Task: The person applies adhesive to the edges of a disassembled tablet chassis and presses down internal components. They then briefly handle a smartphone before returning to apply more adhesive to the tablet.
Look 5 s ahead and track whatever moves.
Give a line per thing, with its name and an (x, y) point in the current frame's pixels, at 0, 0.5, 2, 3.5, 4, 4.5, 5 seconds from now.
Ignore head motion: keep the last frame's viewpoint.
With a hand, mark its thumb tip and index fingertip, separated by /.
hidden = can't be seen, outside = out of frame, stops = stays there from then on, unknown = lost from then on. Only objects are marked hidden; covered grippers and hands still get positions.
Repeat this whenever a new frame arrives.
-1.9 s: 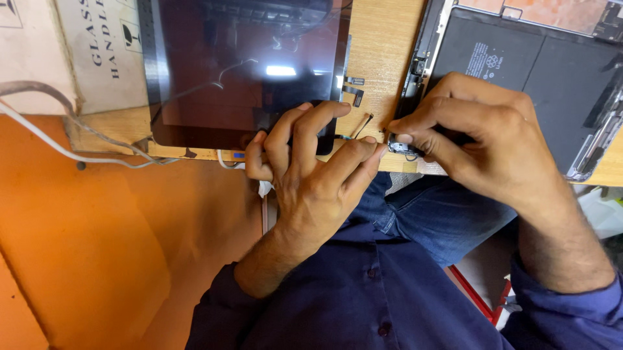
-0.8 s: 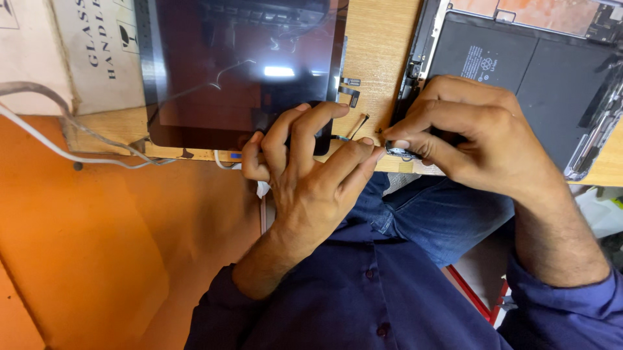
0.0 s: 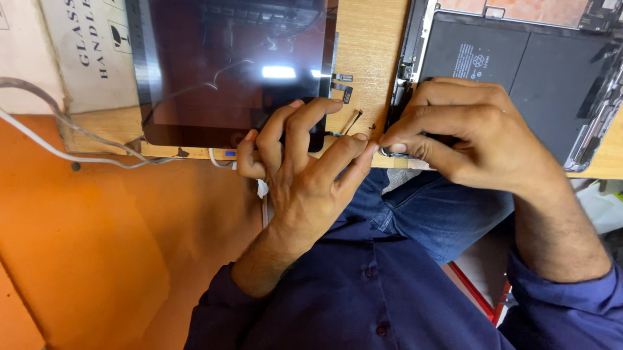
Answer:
open tablet chassis with battery: (516, 68) (516, 68) (515, 145) (488, 138) (485, 134) (484, 134) (482, 129)
small razor blade: hidden hidden hidden (510, 13) (518, 1) (518, 7) outside
left hand: (371, 148)/(352, 156) (372, 147)/(352, 156) (423, 232)/(433, 218) (456, 212)/(477, 188) (452, 211)/(473, 189) (454, 213)/(474, 192) (451, 210)/(469, 189)
right hand: (399, 147)/(394, 140) (399, 144)/(397, 137) (588, 134)/(622, 116) (511, 20)/(525, 6) (519, 9)/outside (520, 19)/outside (525, 2)/outside

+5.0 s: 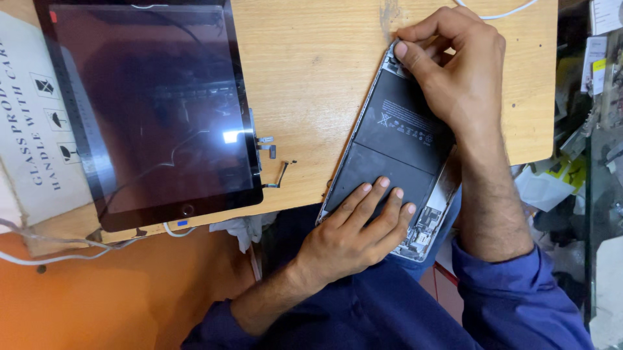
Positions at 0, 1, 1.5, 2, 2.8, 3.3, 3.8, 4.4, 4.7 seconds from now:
small razor blade: (397, 40) (469, 50) stops
needle-tip squeeze bottle: hidden hidden outside (430, 124) (433, 114) (442, 102) (461, 83) (479, 69) (495, 56)
left hand: (398, 229)/(408, 206) (382, 222)/(396, 204) (377, 214)/(390, 196) (382, 208)/(385, 194) (381, 207)/(383, 193) (381, 206)/(383, 192) (379, 207)/(381, 192) stops
right hand: (397, 48)/(406, 32) (510, 25)/outside (529, 13)/outside (423, 132)/(429, 111) (435, 111)/(433, 101) (448, 102)/(448, 95) (467, 88)/(465, 78) (487, 73)/(490, 59) (497, 63)/(507, 43)

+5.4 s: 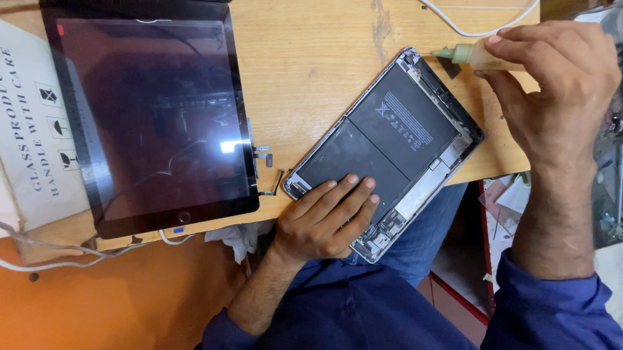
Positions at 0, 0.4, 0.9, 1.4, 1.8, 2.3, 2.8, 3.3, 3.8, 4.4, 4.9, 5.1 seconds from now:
small razor blade: (449, 66) (449, 66) (449, 66) (449, 66) (448, 66) (430, 59) (430, 48) hidden hidden hidden hidden hidden
needle-tip squeeze bottle: (490, 54) (496, 55) outside outside outside outside hidden hidden hidden hidden hidden hidden
right hand: (487, 61)/(501, 36) (493, 66)/(514, 36) outside outside (450, 73)/(467, 65) (429, 54)/(439, 46) (430, 44)/(438, 43) (415, 50)/(424, 49) (405, 56)/(414, 47) (397, 58)/(406, 51) (407, 58)/(412, 47) (407, 56)/(411, 50)

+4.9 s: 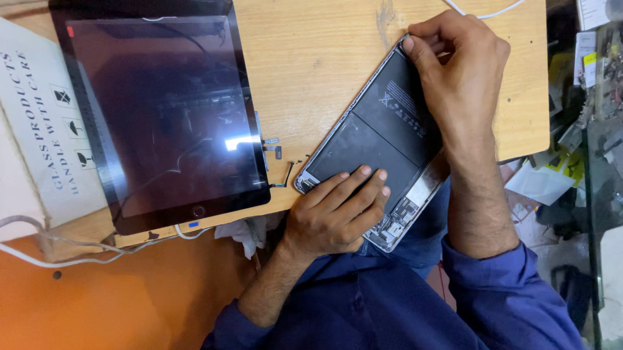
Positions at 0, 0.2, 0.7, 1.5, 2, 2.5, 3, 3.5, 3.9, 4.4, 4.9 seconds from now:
right hand: (413, 41)/(418, 30) (412, 39)/(417, 33) (411, 35)/(416, 31) (402, 46)/(404, 39) (391, 54)/(397, 48) (378, 64)/(386, 56) (387, 58)/(396, 52) (375, 68)/(383, 63) (377, 64)/(385, 58) (376, 81)/(382, 76) (368, 85)/(375, 78)

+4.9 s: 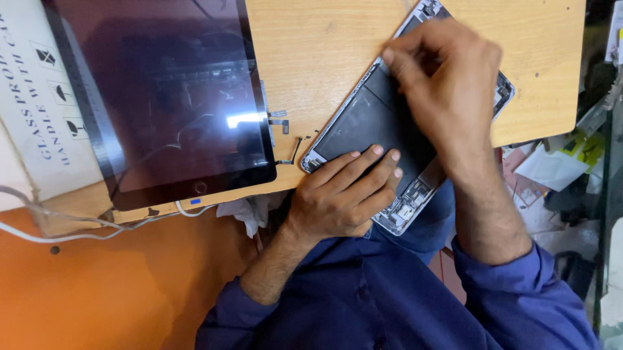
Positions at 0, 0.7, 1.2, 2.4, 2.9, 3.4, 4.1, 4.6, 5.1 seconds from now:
left hand: (381, 191)/(392, 176) (384, 189)/(389, 176) (381, 190)/(391, 174) (384, 183)/(398, 163) (385, 183)/(396, 163) (385, 184)/(395, 167) (386, 185)/(395, 170) stops
right hand: (388, 60)/(397, 51) (378, 70)/(384, 58) (362, 60)/(375, 54) (383, 72)/(391, 56) (372, 71)/(380, 62) (376, 69)/(384, 58) (372, 80)/(379, 71) (361, 81)/(368, 78) (348, 106)/(356, 97)

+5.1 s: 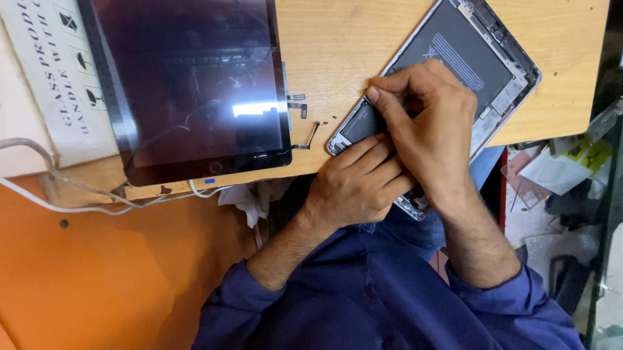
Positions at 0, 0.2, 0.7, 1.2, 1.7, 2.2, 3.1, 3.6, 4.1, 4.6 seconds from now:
open tablet chassis with battery: (433, 99) (435, 99) (433, 98) (433, 100) (439, 92) (439, 92) (438, 86) (438, 87) (440, 84) (441, 83)
small razor blade: hidden hidden hidden (419, 78) (396, 71) (400, 67) (381, 69) (385, 66) (377, 73) (358, 90)
right hand: (375, 93)/(384, 85) (394, 69)/(404, 66) (387, 83)/(397, 82) (423, 78)/(431, 68) (400, 73)/(407, 59) (405, 69)/(409, 53) (384, 72)/(391, 63) (386, 73)/(394, 67) (377, 76)/(388, 70) (361, 96)/(370, 86)

